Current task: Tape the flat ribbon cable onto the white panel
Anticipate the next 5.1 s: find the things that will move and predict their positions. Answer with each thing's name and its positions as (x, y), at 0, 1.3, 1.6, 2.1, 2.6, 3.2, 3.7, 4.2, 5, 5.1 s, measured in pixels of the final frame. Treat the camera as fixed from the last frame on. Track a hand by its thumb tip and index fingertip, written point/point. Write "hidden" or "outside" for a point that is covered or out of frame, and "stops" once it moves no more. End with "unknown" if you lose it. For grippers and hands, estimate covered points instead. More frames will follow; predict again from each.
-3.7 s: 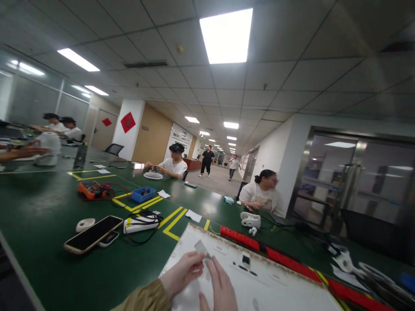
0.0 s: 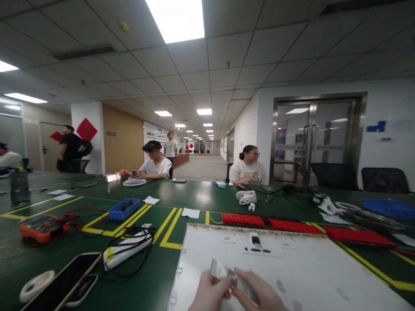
silver flat ribbon cable: (237, 280) (242, 284) (252, 291) outside outside outside outside outside outside outside
left hand: (233, 276)/(228, 284) (214, 258)/(235, 278) (227, 270)/(236, 284) (235, 282)/(234, 295) (235, 278)/(230, 295) (232, 275)/(231, 284) (224, 271)/(230, 276) (239, 289)/(244, 283) (232, 285)/(250, 297) (232, 286)/(250, 297)

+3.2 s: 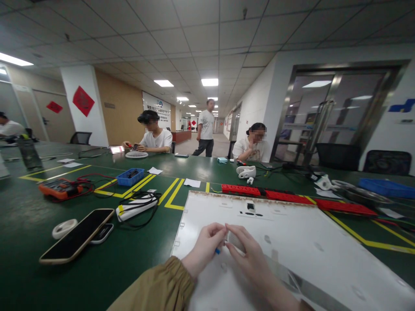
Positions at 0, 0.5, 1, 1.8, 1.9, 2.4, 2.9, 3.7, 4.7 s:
silver flat ribbon cable: (276, 270) (279, 275) (276, 267) (272, 260) stops
left hand: (229, 228)/(227, 234) (222, 225)/(227, 229) (235, 238)/(239, 234) (229, 234)/(243, 244) (229, 235)/(243, 244) (237, 247)/(246, 243) (236, 244)/(246, 245) (236, 246)/(244, 233) (237, 248)/(245, 237)
right hand: (231, 243)/(225, 227) (233, 237)/(228, 238) (229, 245)/(232, 257) (225, 258)/(223, 262) (225, 259)/(224, 263) (227, 261)/(225, 263) (229, 262)/(226, 263) stops

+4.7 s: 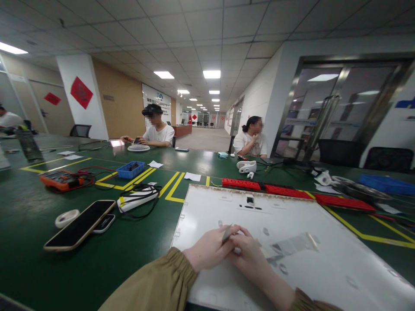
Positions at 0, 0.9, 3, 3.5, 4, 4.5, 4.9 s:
silver flat ribbon cable: (269, 254) (275, 256) (232, 242) (232, 243) (228, 232) (224, 227) (220, 223)
left hand: (236, 239)/(244, 229) (227, 223)/(228, 242) (221, 221)/(222, 239) (223, 223)/(223, 237) (210, 207)/(220, 225) (192, 195)/(206, 208) (180, 195)/(194, 199)
right hand: (229, 250)/(227, 254) (228, 238)/(228, 226) (226, 246)/(221, 230) (227, 247)/(221, 232) (229, 239)/(225, 224) (230, 238)/(227, 223) (233, 237)/(227, 223)

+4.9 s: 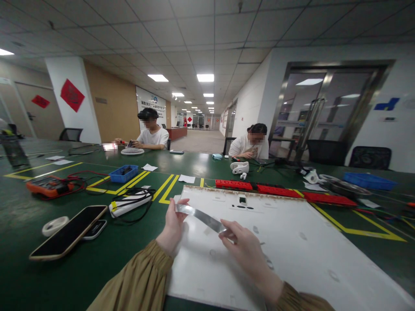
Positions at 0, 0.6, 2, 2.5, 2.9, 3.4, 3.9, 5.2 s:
silver flat ribbon cable: (213, 224) (212, 226) (212, 217) (210, 230) (215, 232) (220, 224) (207, 226) (203, 225)
left hand: (173, 198)/(187, 201) (201, 207)/(209, 212) (206, 210)/(210, 212) (216, 229)/(224, 226) (218, 235)/(226, 230) (216, 232)/(224, 229) (212, 221)/(216, 229) (218, 223)/(219, 235)
right hand: (225, 236)/(219, 223) (225, 237)/(219, 227) (230, 226)/(231, 212) (226, 228)/(229, 214) (228, 228)/(228, 213) (228, 228)/(224, 223) (226, 230)/(223, 225) (227, 228)/(230, 212)

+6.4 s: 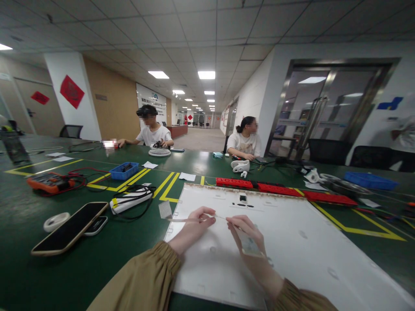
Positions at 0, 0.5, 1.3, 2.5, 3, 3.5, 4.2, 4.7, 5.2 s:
silver flat ribbon cable: (216, 217) (220, 206) (223, 204) (228, 215) (227, 222) (228, 217) (228, 218) (228, 221) (225, 228)
left hand: (215, 219)/(214, 214) (183, 194)/(187, 201) (189, 201)/(191, 197) (194, 201)/(196, 203) (196, 204)/(195, 212) (195, 202)/(194, 210) (194, 203)/(198, 201) (196, 204)/(197, 204) (193, 204)/(195, 206)
right hand: (232, 226)/(226, 223) (240, 222)/(235, 216) (247, 221)/(239, 211) (245, 211)/(244, 211) (243, 214)/(244, 218) (245, 211)/(245, 211) (248, 209)/(244, 211) (249, 210)/(245, 217) (238, 216)/(236, 218)

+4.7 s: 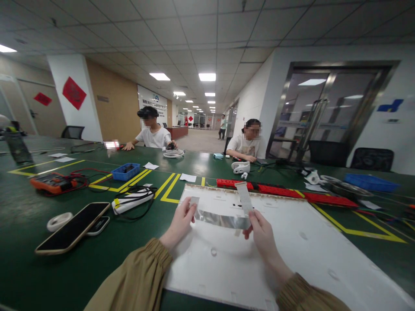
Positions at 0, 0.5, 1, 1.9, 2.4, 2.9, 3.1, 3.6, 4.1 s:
silver flat ribbon cable: (229, 222) (225, 229) (221, 224) (220, 229) (221, 232) stops
left hand: (196, 204)/(197, 205) (194, 205)/(195, 207) (190, 202)/(188, 209) (191, 202)/(194, 215) (196, 217)/(199, 218) (199, 223)/(202, 213) stops
right hand: (249, 211)/(245, 218) (238, 217)/(236, 219) (231, 226)/(231, 225) (236, 239)/(228, 233) (240, 240)/(226, 236) unknown

